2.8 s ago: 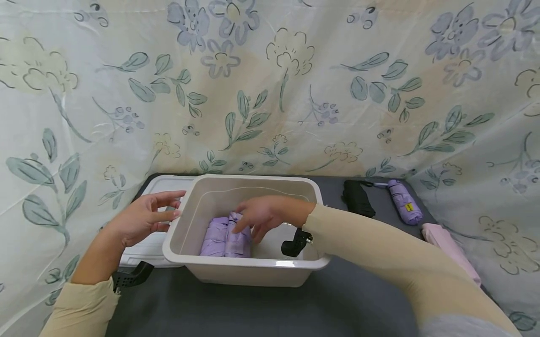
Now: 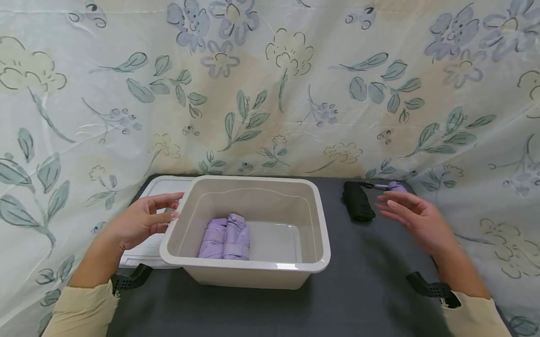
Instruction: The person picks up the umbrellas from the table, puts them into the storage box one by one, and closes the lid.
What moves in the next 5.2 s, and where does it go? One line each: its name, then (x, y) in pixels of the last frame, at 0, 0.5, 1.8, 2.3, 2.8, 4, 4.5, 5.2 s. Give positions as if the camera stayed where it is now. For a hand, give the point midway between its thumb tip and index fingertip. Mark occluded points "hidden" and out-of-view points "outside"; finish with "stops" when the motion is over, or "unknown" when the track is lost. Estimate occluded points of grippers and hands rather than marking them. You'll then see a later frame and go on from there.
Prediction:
pink folded umbrella: (452, 256) (452, 256) (452, 256) (447, 257) (446, 260) (433, 253) (420, 248) (393, 233)
right hand: (389, 201) (418, 209) (452, 243) (449, 244) (444, 244) (430, 243) (420, 239) (395, 229)

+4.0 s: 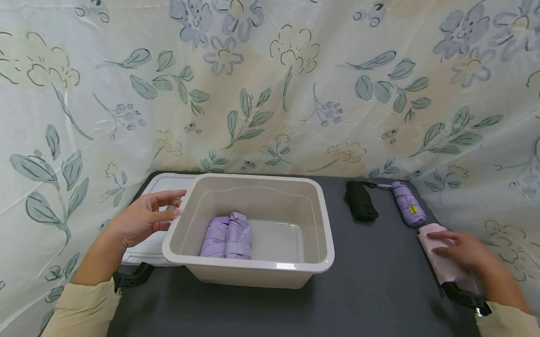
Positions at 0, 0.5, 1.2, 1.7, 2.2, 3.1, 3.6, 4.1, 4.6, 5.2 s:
pink folded umbrella: (445, 258) (434, 254) (410, 244) (396, 241) (383, 233) (355, 225) (348, 220) (341, 214) (323, 206) (302, 212)
right hand: (434, 244) (424, 240) (400, 230) (387, 226) (379, 219) (352, 208) (347, 200) (339, 193) (321, 186) (300, 192)

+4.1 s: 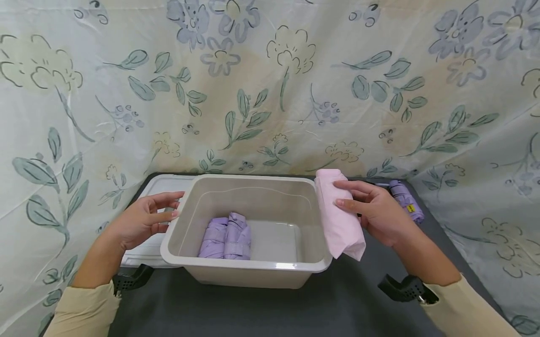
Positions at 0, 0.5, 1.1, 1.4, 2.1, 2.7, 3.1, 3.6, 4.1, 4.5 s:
pink folded umbrella: (339, 213) (322, 207) (301, 212) (290, 209) (272, 213) (257, 225) (250, 229) (244, 234) (244, 236) (251, 237)
right hand: (337, 192) (319, 186) (298, 193) (285, 190) (262, 197) (247, 214) (241, 218) (235, 225) (238, 227) (246, 230)

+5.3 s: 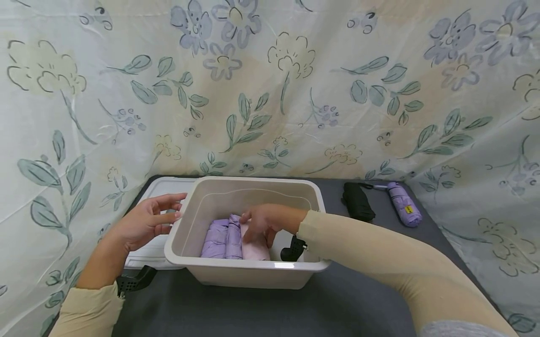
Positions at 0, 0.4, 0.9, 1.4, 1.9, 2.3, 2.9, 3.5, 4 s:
right hand: (242, 233) (241, 233) (237, 226) (240, 213) (281, 177) (328, 163) (381, 173) (398, 185) (402, 195)

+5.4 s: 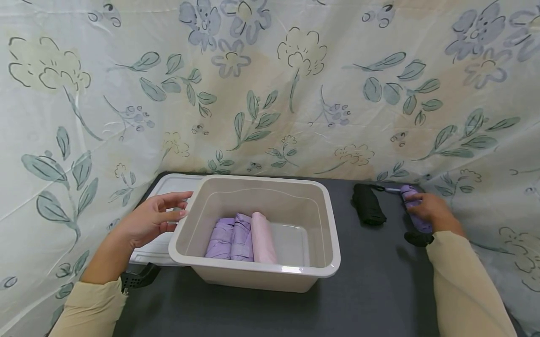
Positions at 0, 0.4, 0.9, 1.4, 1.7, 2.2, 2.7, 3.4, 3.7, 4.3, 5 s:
lavender umbrella with yellow tag: (417, 210) (420, 213) (416, 214) (410, 209) (406, 205) (397, 205) (392, 207) (382, 202) (376, 196) (354, 198) (323, 207)

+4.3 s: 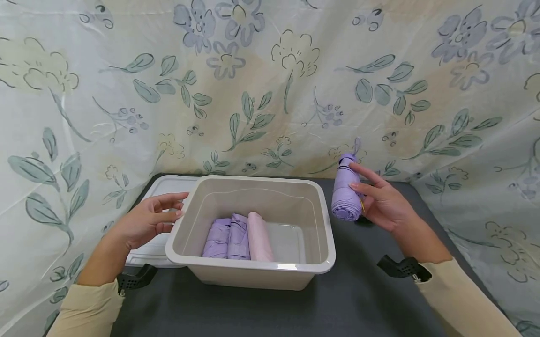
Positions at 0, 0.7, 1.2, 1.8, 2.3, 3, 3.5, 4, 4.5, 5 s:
lavender umbrella with yellow tag: (347, 189) (315, 199) (296, 209) (282, 217) (270, 227) (266, 233) (267, 234) (269, 235) (269, 236) (273, 240)
right hand: (352, 172) (315, 182) (289, 198) (271, 207) (260, 219) (255, 228) (256, 230) (258, 232) (258, 231) (255, 225)

